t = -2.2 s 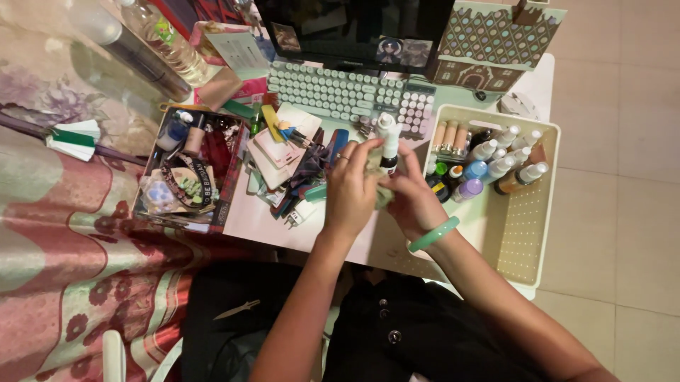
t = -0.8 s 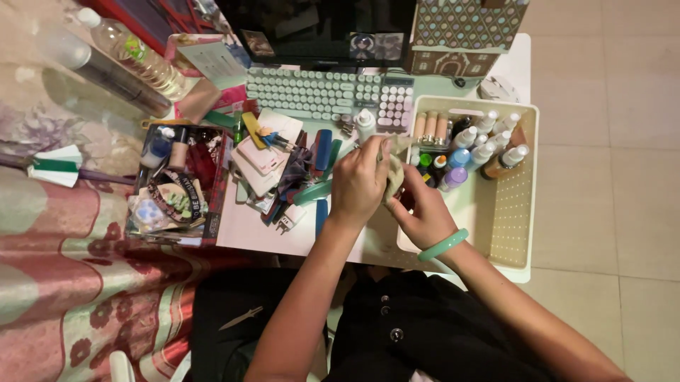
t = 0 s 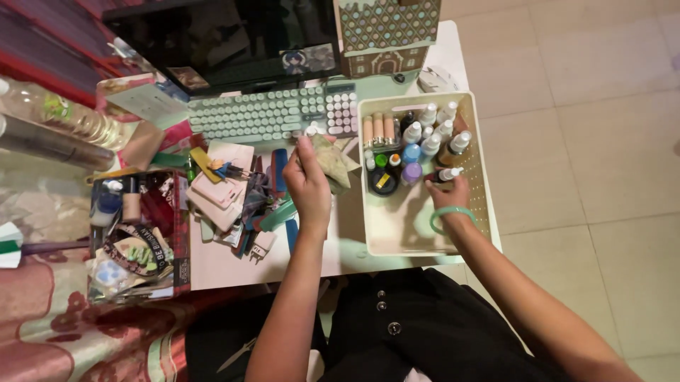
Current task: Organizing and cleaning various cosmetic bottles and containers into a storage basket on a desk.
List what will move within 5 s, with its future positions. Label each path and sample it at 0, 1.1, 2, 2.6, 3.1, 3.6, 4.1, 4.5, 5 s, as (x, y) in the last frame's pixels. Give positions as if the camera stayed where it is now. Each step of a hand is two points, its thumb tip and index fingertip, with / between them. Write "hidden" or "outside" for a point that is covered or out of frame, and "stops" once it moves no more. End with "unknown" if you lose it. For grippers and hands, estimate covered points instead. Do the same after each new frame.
beige cleaning cloth: (334, 161) (225, 241) (188, 304) (131, 213) (173, 224) (245, 210) (247, 211) (270, 198) (242, 182)
small dark spray bottle with white top: (443, 176) (415, 152) stops
red perfume bottle: (159, 209) (159, 209) (167, 218) (202, 246) (236, 227) (259, 245) (287, 208) (292, 183) (291, 165)
left hand: (302, 142)/(330, 143) (207, 239)/(205, 230) (171, 311)/(167, 301) (122, 235)/(114, 218) (157, 248)/(164, 234) (242, 218)/(254, 211) (236, 220)/(245, 198) (263, 201)/(265, 183) (225, 190)/(242, 176)
right hand: (426, 182)/(439, 170) (282, 185)/(283, 184) (174, 234)/(181, 199) (206, 241)/(197, 220) (254, 227)/(242, 208) (266, 231)/(271, 182) (281, 173)/(267, 172) (304, 168)/(284, 157) (296, 169)/(298, 142)

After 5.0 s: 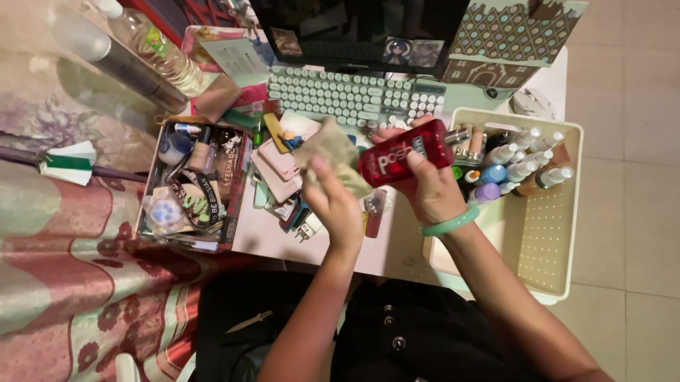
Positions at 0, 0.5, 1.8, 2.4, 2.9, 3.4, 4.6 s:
beige cleaning cloth: (334, 157) (405, 155) (382, 179) (385, 158) (389, 136) (378, 148) (437, 159)
red perfume bottle: (406, 154) (423, 160) (411, 189) (449, 169) (439, 161) (437, 159) (433, 211)
clear perfume cap: (367, 129) (367, 129) (367, 129) (374, 134) (416, 126) (418, 129) hidden
left hand: (317, 161)/(332, 151) (435, 181)/(411, 136) (388, 187)/(389, 169) (370, 145)/(373, 142) (418, 141)/(420, 123) (380, 142)/(383, 129) (447, 152)/(450, 129)
right hand: (405, 160)/(408, 132) (395, 177)/(405, 137) (421, 199)/(412, 169) (423, 192)/(457, 149) (417, 184)/(443, 138) (414, 186)/(440, 130) (409, 228)/(420, 177)

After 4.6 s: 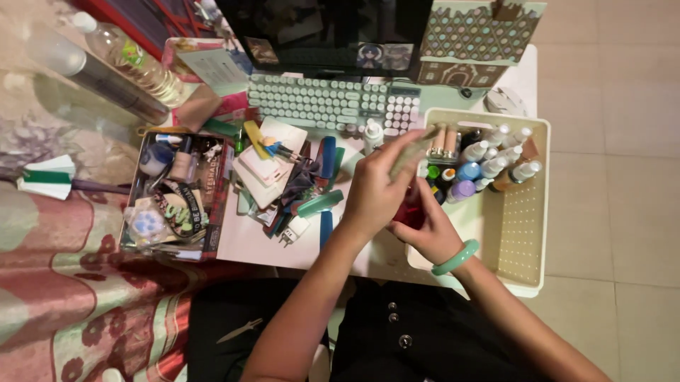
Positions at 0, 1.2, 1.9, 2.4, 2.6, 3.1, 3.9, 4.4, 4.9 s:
beige cleaning cloth: (409, 159) (373, 185) (240, 241) (223, 262) (222, 266) (153, 185) (325, 145) (348, 152) (393, 172)
red perfume bottle: (410, 210) (488, 192) (482, 189) stops
foundation bottle with black cap: (182, 163) (182, 163) (182, 163) (192, 173) (195, 176) (197, 202) (336, 174) (386, 171) (441, 184)
left hand: (417, 151)/(421, 129) (367, 166)/(381, 165) (217, 234)/(222, 222) (203, 260)/(209, 245) (201, 266)/(208, 252) (151, 190)/(147, 170) (354, 154)/(339, 122) (363, 141)/(386, 142) (404, 164)/(413, 154)
right hand: (391, 228)/(401, 177) (472, 203)/(489, 196) (263, 153)/(259, 163) (199, 180)/(191, 178) (200, 183)/(203, 177) (233, 215)/(227, 215) (364, 170)/(355, 160) (407, 171)/(396, 149) (439, 190)/(436, 157)

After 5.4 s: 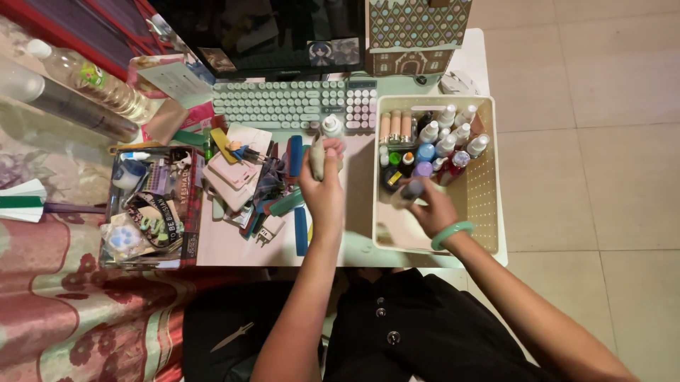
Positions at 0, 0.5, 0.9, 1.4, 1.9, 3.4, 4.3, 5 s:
beige cleaning cloth: (318, 159) (294, 188) (237, 221) (181, 289) (172, 299) (272, 154) (366, 169) (358, 175)
foundation bottle with black cap: (407, 193) (389, 195) hidden hidden hidden hidden hidden hidden
Vaseline jar with blue lid: (129, 174) (129, 174) (129, 174) (129, 174) (145, 190) (324, 167) (386, 190) (391, 189)
left hand: (329, 150)/(332, 142) (299, 177)/(292, 168) (233, 207)/(233, 201) (161, 284)/(172, 270) (153, 292)/(165, 278) (254, 134)/(264, 109) (377, 161)/(383, 129) (354, 149)/(364, 130)
right hand: (400, 202)/(403, 183) (394, 207)/(388, 176) (305, 182)/(302, 174) (161, 188)/(162, 189) (152, 177)/(161, 183) (353, 163)/(346, 145) (410, 154)/(382, 156) (370, 211)/(396, 159)

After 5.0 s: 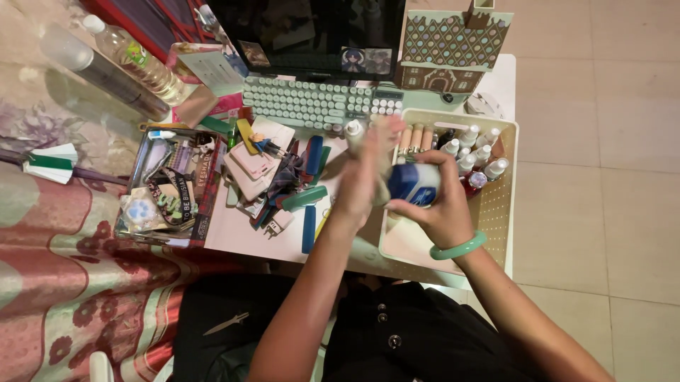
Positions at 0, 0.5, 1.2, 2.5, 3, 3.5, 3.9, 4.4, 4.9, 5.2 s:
beige cleaning cloth: (380, 170) (389, 163) (422, 147) (399, 172) (397, 164) (391, 155) (350, 157) (343, 179) (317, 194) (267, 221)
Vaseline jar with blue lid: (414, 184) (419, 191) (423, 191) (421, 183) (419, 182) (413, 175) (436, 186) (411, 191) (405, 186) hidden
left hand: (381, 144)/(393, 128) (400, 156)/(415, 150) (441, 150)/(430, 144) (415, 153)/(419, 146) (405, 152)/(400, 132) (390, 152)/(397, 125) (348, 140)/(357, 129) (343, 160)/(351, 154) (314, 173)/(322, 166) (250, 201)/(254, 192)
right hand: (387, 206)/(420, 159) (393, 209)/(427, 170) (446, 157)/(399, 156) (435, 143)/(411, 145) (452, 148)/(417, 146) (443, 151)/(416, 134) (448, 184)/(446, 165) (411, 205)/(423, 178) (416, 206)/(414, 171) (365, 170)/(357, 144)

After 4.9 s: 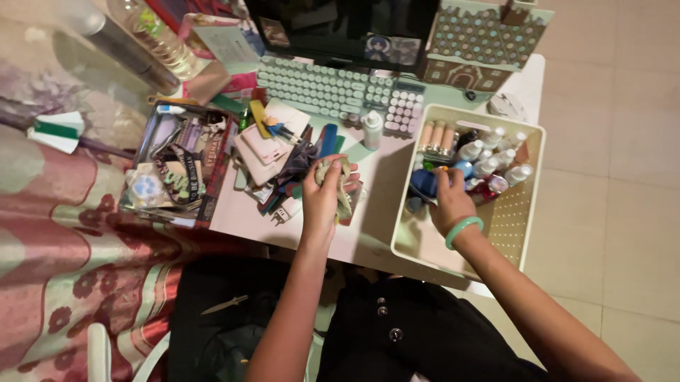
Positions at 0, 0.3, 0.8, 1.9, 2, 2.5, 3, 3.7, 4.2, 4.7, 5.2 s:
beige cleaning cloth: (337, 185) (282, 208) (227, 252) (220, 272) (218, 267) (165, 144) (258, 118) (329, 143) (332, 137) (336, 144) (386, 169)
pink eyeshadow palette: (211, 147) (211, 147) (211, 147) (213, 160) (206, 162) (204, 154) (288, 168) (323, 124) (328, 124) (367, 164) (402, 130)
left hand: (335, 163)/(343, 156) (267, 186)/(271, 177) (204, 240)/(208, 229) (199, 263)/(202, 254) (197, 257)/(198, 248) (168, 144)/(134, 130) (247, 98)/(256, 113) (330, 136)/(322, 127) (326, 131)/(326, 125) (356, 124)/(330, 122) (392, 187)/(403, 168)
right hand: (433, 205)/(435, 170) (390, 164)/(385, 137) (221, 160)/(209, 154) (226, 159)/(215, 160) (219, 157)/(207, 154) (225, 140)/(225, 138) (291, 157)/(294, 149) (344, 147)/(345, 133) (353, 165)/(356, 155) (394, 128)/(351, 126) (436, 95)/(393, 98)

